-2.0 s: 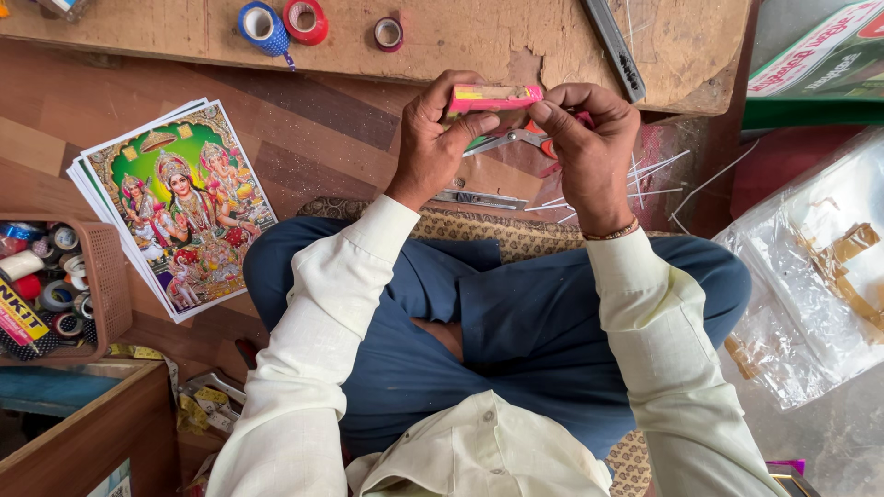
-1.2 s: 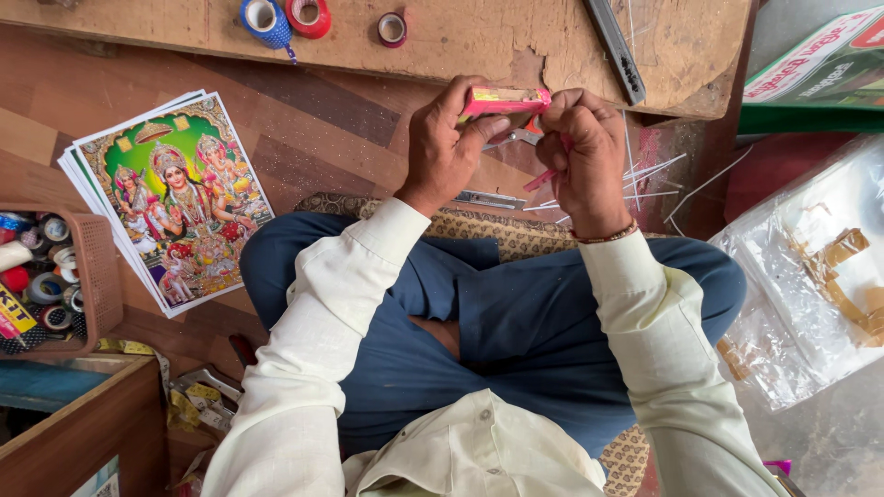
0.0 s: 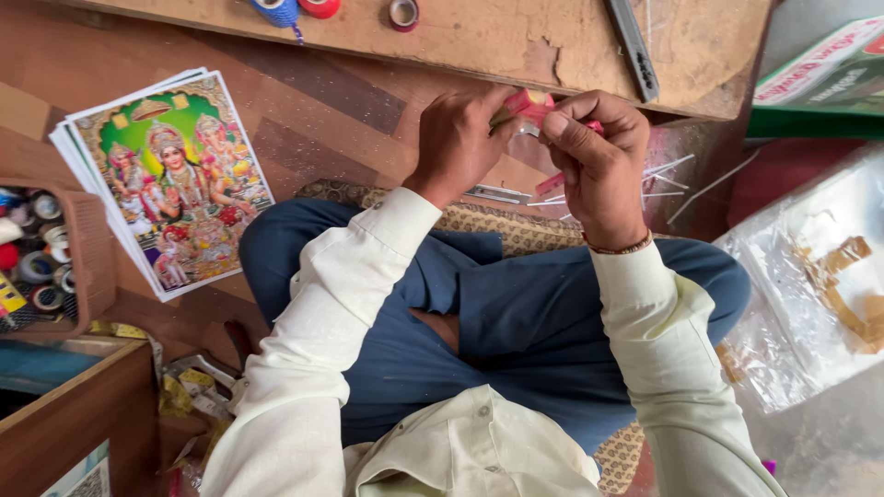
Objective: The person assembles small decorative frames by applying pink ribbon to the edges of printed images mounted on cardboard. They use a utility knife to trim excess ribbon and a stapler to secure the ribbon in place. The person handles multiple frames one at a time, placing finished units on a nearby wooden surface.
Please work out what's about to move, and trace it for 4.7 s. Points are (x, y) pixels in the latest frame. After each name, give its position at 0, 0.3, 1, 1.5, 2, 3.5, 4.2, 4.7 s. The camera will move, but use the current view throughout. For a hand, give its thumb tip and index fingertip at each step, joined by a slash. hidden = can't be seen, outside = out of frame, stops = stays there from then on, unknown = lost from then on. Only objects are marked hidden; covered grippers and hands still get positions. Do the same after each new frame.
small pink-edged picture frame: (522, 110) (522, 156) (507, 115) (507, 103) (514, 123) (472, 152) (473, 144) (476, 147)
bunch of pink ribbon strips: (583, 135) (622, 97) (602, 122) (587, 122) (588, 131) (512, 100) (541, 126) (544, 136)
left hand: (518, 120)/(510, 103) (526, 166)/(519, 143) (505, 113)/(509, 89) (506, 108)/(508, 79) (517, 128)/(527, 68) (480, 99)/(509, 137) (482, 106)/(509, 118) (490, 116)/(518, 123)
right hand: (557, 116)/(556, 121) (653, 57)/(646, 89) (558, 112)/(599, 66) (595, 73)/(587, 102) (549, 120)/(540, 113) (518, 121)/(515, 105) (523, 121)/(529, 115) (505, 137)/(529, 140)

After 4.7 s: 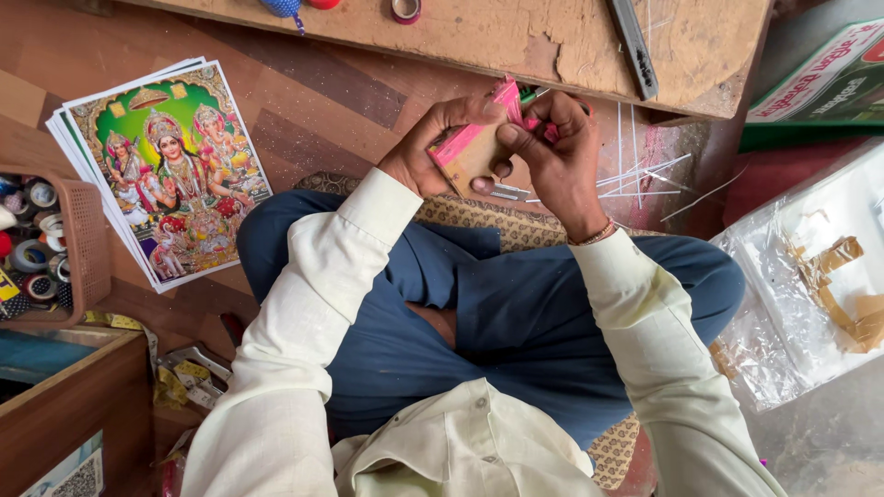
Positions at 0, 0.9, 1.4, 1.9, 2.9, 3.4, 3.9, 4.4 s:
small pink-edged picture frame: (477, 141) (489, 139) (472, 110) (494, 115) (500, 107) (441, 84) (425, 75) (476, 80)
bunch of pink ribbon strips: (544, 131) (552, 129) (573, 127) (534, 160) (556, 121) (461, 212) (466, 199) (547, 138)
left hand: (491, 110)/(519, 118) (503, 133)/(531, 116) (481, 97)/(505, 65) (504, 146)/(524, 63) (515, 127)/(501, 41) (425, 26)/(460, 24) (395, 14)/(421, 54) (495, 76)/(447, 21)
right hand: (505, 132)/(528, 135) (522, 113)/(538, 126) (530, 114)/(549, 89) (527, 140)/(534, 154) (531, 94)/(526, 97) (485, 227)/(464, 218) (477, 185)/(471, 187) (545, 103)/(541, 114)

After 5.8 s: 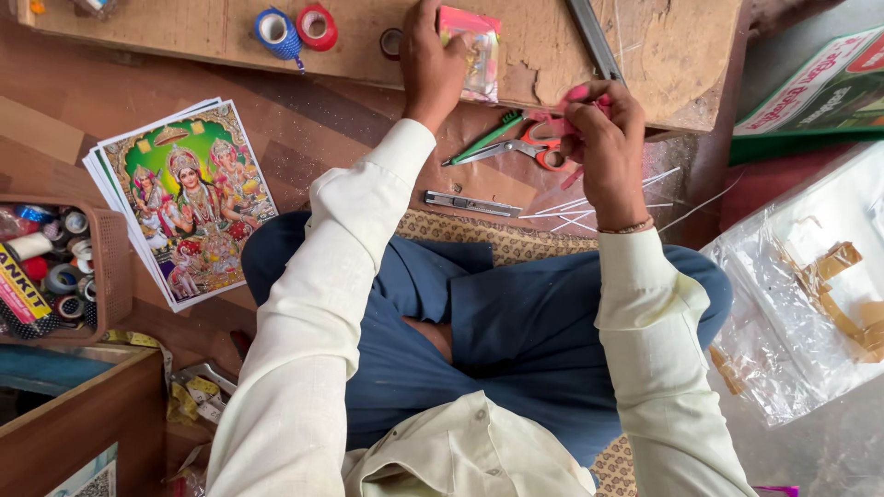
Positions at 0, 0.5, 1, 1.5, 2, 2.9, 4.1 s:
bunch of pink ribbon strips: (572, 121) (559, 142) (623, 144) (646, 89) (688, 116) (657, 152) (714, 137)
left hand: (463, 30)/outside (561, 141)/(560, 116) (595, 181)/(603, 167) (629, 65)/(641, 61) (675, 127)/(688, 108) (622, 153)/(647, 141) (698, 139)/(706, 116)
right hand: (574, 106)/(573, 101) (570, 86)/(562, 126) (628, 75)/(608, 93) (752, 124)/(683, 88) (682, 107)/(666, 100) (730, 124)/(684, 110) (749, 129)/(738, 125)

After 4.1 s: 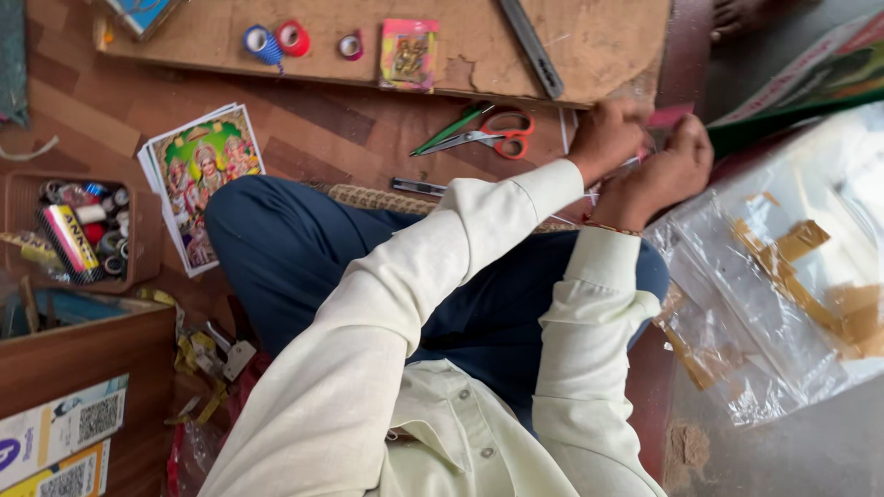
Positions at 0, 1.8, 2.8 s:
left hand: (649, 124)/(658, 102) (439, 21)/(447, 36) outside
right hand: (699, 111)/(689, 108) (468, 190)/(478, 172) (206, 167)/(196, 156)

